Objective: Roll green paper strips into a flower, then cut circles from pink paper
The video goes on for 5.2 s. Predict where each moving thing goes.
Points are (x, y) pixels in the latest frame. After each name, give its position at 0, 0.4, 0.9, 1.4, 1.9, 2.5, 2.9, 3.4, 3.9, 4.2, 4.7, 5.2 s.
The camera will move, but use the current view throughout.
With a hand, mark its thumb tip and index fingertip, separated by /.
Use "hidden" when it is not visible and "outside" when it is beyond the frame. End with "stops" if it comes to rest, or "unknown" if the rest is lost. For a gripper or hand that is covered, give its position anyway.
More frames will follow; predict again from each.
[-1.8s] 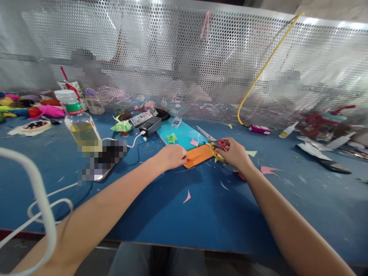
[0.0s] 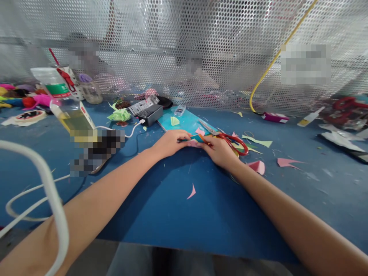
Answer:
large pink paper sheet: hidden hidden hidden hidden hidden (195, 145) (195, 145) (196, 142) (202, 141) (197, 141) (198, 144) (197, 141)
stack of colored paper: (187, 126) (186, 126) (188, 125) (189, 127) (187, 127) (186, 126) (187, 126) (187, 125) (188, 120) (192, 123) stops
left hand: (191, 143)/(191, 143) (192, 143)/(191, 139) (191, 146)/(189, 148) (190, 150)/(190, 153) (191, 153)/(186, 155) (187, 141)/(186, 143) (191, 143)/(187, 145) (190, 141)/(185, 139) (189, 134)/(193, 137) (190, 140)/(190, 139) (197, 134)/(196, 135) (188, 133)/(190, 134)
right hand: (199, 142)/(200, 149) (198, 140)/(204, 147) (198, 142)/(198, 144) (208, 141)/(204, 144) (204, 139)/(200, 138) (199, 141)/(212, 143) (199, 142)/(211, 146) (201, 140)/(209, 145) (202, 134)/(203, 137) (206, 140)/(200, 138) (204, 141)/(203, 143) (203, 147)/(207, 147)

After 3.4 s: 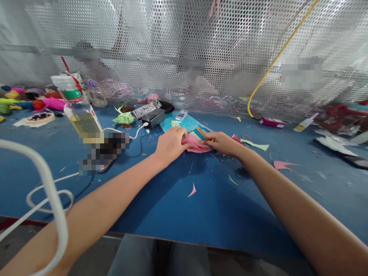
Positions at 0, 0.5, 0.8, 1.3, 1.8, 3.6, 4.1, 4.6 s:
large pink paper sheet: (196, 144) (203, 143) (198, 143) (199, 146) (198, 143) hidden hidden (221, 239)
stack of colored paper: (189, 128) (189, 123) (193, 126) (194, 127) (195, 127) (191, 130) (190, 139) (170, 121)
left hand: (191, 143)/(187, 141) (190, 137)/(193, 139) (191, 142)/(191, 141) (198, 136)/(196, 138) (189, 135)/(191, 136) (187, 141)/(187, 141) (186, 157)/(186, 151) (163, 134)/(164, 136)
right hand: (201, 142)/(208, 147) (202, 136)/(203, 140) (206, 142)/(200, 141) (204, 143)/(203, 145) (203, 149)/(207, 149) unknown

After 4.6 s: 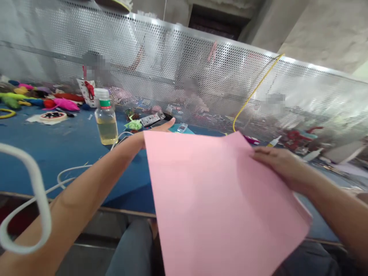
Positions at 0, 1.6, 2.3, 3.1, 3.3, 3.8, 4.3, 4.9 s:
large pink paper sheet: (221, 203) (193, 190) stops
stack of colored paper: (183, 130) (195, 140) (192, 138) (196, 140) stops
left hand: (178, 139)/(176, 141) (189, 153)/(188, 149) (184, 172)/(176, 156) (139, 149)/(122, 142) (135, 149)/(121, 150) (122, 161)/(120, 154) (125, 163)/(121, 156) (195, 184)/(188, 168)
right hand: (252, 154)/(250, 157) (204, 153)/(204, 150) (188, 152)/(185, 146) (190, 150)/(187, 145) (191, 149)/(187, 145) (191, 150)/(188, 146) stops

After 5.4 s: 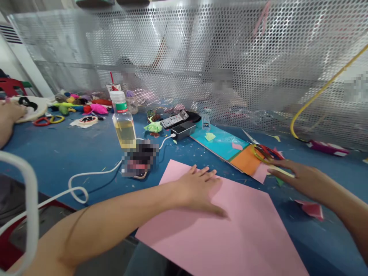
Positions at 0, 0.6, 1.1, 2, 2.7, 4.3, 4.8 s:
large pink paper sheet: (219, 226) (217, 226) (215, 215) (214, 216) (224, 223) stops
red-handled scissors: (265, 151) (265, 151) (265, 151) (265, 151) (265, 151) (255, 145) (240, 140)
yellow-handled scissors: (260, 154) (260, 154) (260, 154) (260, 154) (260, 154) (247, 148) (235, 145)
left hand: (234, 219)/(223, 178) (190, 195)/(190, 164) (193, 184)/(194, 163) (194, 184)/(195, 167) (219, 211)/(208, 176) unknown
right hand: (267, 165)/(267, 163) (284, 166)/(286, 172) (270, 161)/(270, 162) (264, 151)/(266, 150) (271, 170)/(272, 168) (263, 152)/(267, 149) unknown

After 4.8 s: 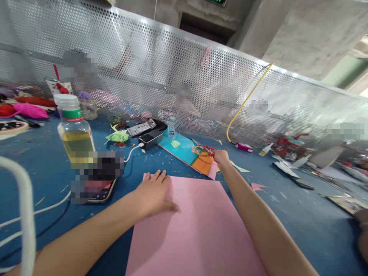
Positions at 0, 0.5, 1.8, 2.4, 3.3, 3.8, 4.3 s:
red-handled scissors: (199, 149) (184, 145) stops
yellow-handled scissors: (195, 152) (187, 151) stops
blue and silver drawing compass: hidden hidden (172, 165) (157, 169) (160, 176) (157, 181) (149, 179)
black smartphone: (98, 179) (98, 179) (98, 179) (98, 179) (101, 173) stops
left hand: (183, 208)/(170, 177) (183, 207)/(170, 176) (172, 176)/(173, 175) (164, 171)/(155, 175) unknown

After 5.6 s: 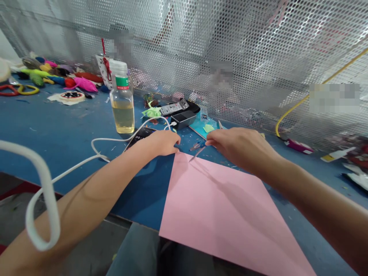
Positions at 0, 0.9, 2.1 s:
left hand: (177, 149)/(177, 146) (156, 143)/(140, 128) (215, 197)/(212, 167)
right hand: (212, 140)/(213, 145) (209, 147)/(210, 151) (204, 152)/(203, 154)

